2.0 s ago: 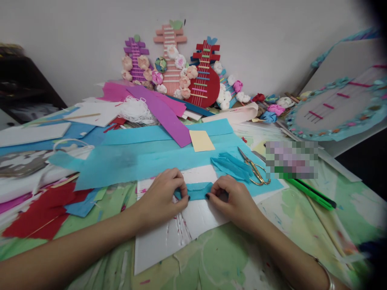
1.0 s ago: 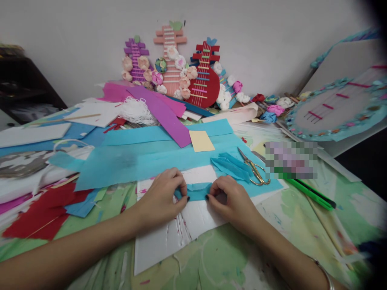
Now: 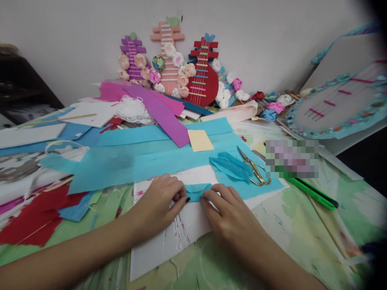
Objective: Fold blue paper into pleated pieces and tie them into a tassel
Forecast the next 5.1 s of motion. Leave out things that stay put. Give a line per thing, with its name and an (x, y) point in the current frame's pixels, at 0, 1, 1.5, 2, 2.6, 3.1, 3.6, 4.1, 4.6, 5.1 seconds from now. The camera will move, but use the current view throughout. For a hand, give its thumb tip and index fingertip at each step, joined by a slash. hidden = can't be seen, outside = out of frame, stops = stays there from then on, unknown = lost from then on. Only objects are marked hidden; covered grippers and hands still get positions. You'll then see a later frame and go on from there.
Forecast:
pleated blue paper bundle: (196, 192) (197, 192) (198, 193) (197, 195) (196, 197) (195, 200) (197, 199) (199, 199) (199, 200) (201, 196)
left hand: (184, 195)/(182, 202) (184, 202)/(191, 201) (182, 202)/(189, 202) (175, 201)/(179, 208) (190, 197)/(189, 193) (193, 197)/(193, 197) (197, 194)/(192, 197) (196, 198)/(194, 197) (197, 200)/(194, 202) (195, 196)/(195, 195)
right hand: (206, 208)/(203, 206) (206, 212)/(204, 212) (213, 209)/(213, 214) (217, 205)/(214, 214) (208, 199)/(206, 198) (203, 205)/(201, 193) (201, 203)/(208, 201) (206, 195)/(211, 200) (199, 211)/(205, 210) (210, 196)/(206, 193)

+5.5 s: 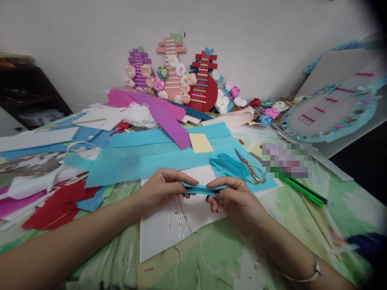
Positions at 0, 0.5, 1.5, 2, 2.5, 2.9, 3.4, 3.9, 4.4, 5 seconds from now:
pleated blue paper bundle: (201, 190) (201, 188) (199, 180) (198, 179) (199, 177) (200, 178) (199, 178) (200, 176) (200, 177) (200, 181)
left hand: (190, 191)/(195, 184) (189, 189)/(192, 187) (192, 180)/(189, 173) (190, 178)/(184, 170) (189, 173)/(180, 165) (188, 175)/(192, 171) (190, 174)/(189, 172) (190, 173)/(187, 168) (189, 174)/(187, 170) (190, 179)/(186, 175)
right hand: (216, 193)/(209, 187) (216, 195)/(213, 192) (209, 184)/(210, 182) (212, 183)/(209, 181) (214, 182)/(208, 175) (215, 180)/(209, 176) (214, 181)/(209, 176) (213, 180)/(210, 173) stops

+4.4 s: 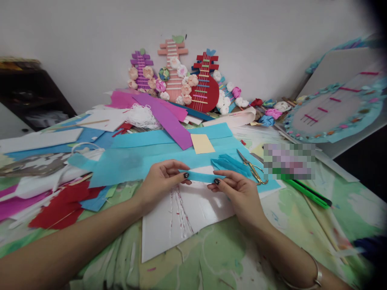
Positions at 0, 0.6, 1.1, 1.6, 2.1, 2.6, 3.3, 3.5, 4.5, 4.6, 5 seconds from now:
pleated blue paper bundle: (201, 177) (202, 182) (203, 181) (204, 181) (205, 177) (203, 188) stops
left hand: (191, 175)/(189, 170) (191, 179)/(187, 175) (193, 182)/(190, 179) (191, 185)/(186, 184) (188, 177)/(181, 177) (191, 192)/(204, 189) (196, 190)/(204, 177) (196, 189)/(202, 184) (194, 188)/(194, 180) (194, 189)/(195, 181) (195, 190)/(197, 187)
right hand: (216, 179)/(213, 173) (216, 180)/(213, 174) (218, 177)/(217, 180) (220, 174)/(217, 179) (226, 171)/(224, 177) (216, 178)/(217, 186) (209, 195)/(203, 200) (209, 195)/(205, 201) (210, 190)/(204, 191) stops

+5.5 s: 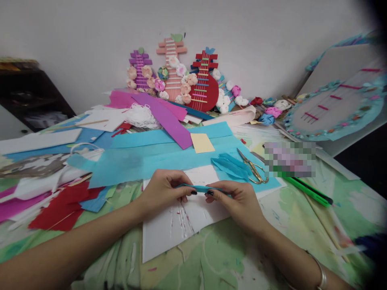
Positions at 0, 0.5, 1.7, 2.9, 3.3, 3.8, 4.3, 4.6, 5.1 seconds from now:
folded blue paper strip: hidden (234, 162) (205, 180) hidden hidden hidden hidden hidden hidden
left hand: (193, 190)/(194, 191) (188, 185)/(186, 186) (187, 175)/(189, 177) (184, 184)/(192, 186) (190, 190)/(198, 180) (189, 190)/(189, 186) (189, 193)/(188, 192) (189, 192)/(188, 195) (189, 192)/(188, 195)
right hand: (211, 191)/(204, 191) (220, 185)/(214, 184) (221, 186)/(218, 189) (216, 192)/(216, 190) (216, 193)/(214, 193) (215, 197)/(211, 198) (216, 199)/(213, 200) stops

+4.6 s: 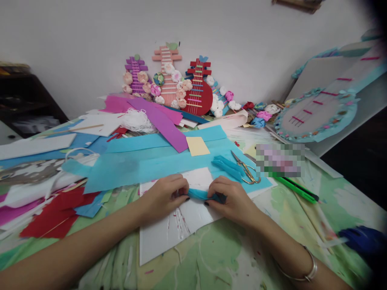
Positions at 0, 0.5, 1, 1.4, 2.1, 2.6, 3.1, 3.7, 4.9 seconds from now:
pleated blue paper bundle: (198, 194) (198, 194) (197, 194) (198, 194) (199, 189) (199, 189) (198, 193) (196, 196) (205, 201)
folded blue paper strip: (228, 164) (228, 164) (228, 164) (228, 164) (228, 164) (228, 164) (228, 164) (228, 164) (199, 181)
left hand: (185, 194)/(184, 197) (185, 194)/(184, 197) (185, 194)/(184, 192) (186, 193)/(186, 197) (187, 189)/(188, 192) (185, 187)/(191, 181) (188, 193)/(189, 195) (191, 195)/(192, 198) (189, 191)/(193, 195)
right hand: (211, 200)/(209, 202) (210, 199)/(210, 202) (210, 200)/(210, 203) (210, 199)/(209, 202) (212, 192)/(212, 196) (213, 192)/(210, 188) (209, 195)/(200, 192) (204, 194)/(197, 191) (210, 191)/(208, 192)

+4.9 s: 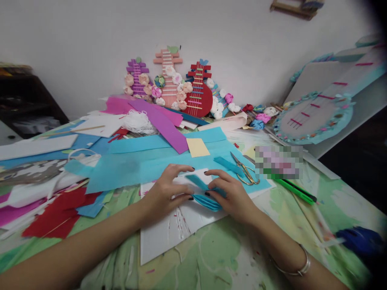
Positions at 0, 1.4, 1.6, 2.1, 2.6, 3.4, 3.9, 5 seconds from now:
pleated blue paper bundle: (206, 201) (195, 189) (193, 192) (196, 192) (192, 194) (194, 194) (194, 197) (204, 199)
folded blue paper strip: (228, 164) (228, 164) (228, 164) (228, 164) (228, 164) (228, 164) (228, 164) (199, 183)
left hand: (189, 192)/(194, 195) (189, 195)/(191, 177) (190, 199)/(195, 175) (187, 190)/(193, 186) (185, 194)/(186, 194) (183, 193)/(186, 195) (188, 196)/(188, 199) (187, 192)/(189, 195)
right hand: (210, 191)/(208, 193) (209, 195)/(206, 199) (208, 195)/(204, 200) (206, 195)/(199, 189) (204, 197)/(196, 191) (207, 196)/(200, 190) (204, 196)/(197, 190) (216, 185)/(212, 188)

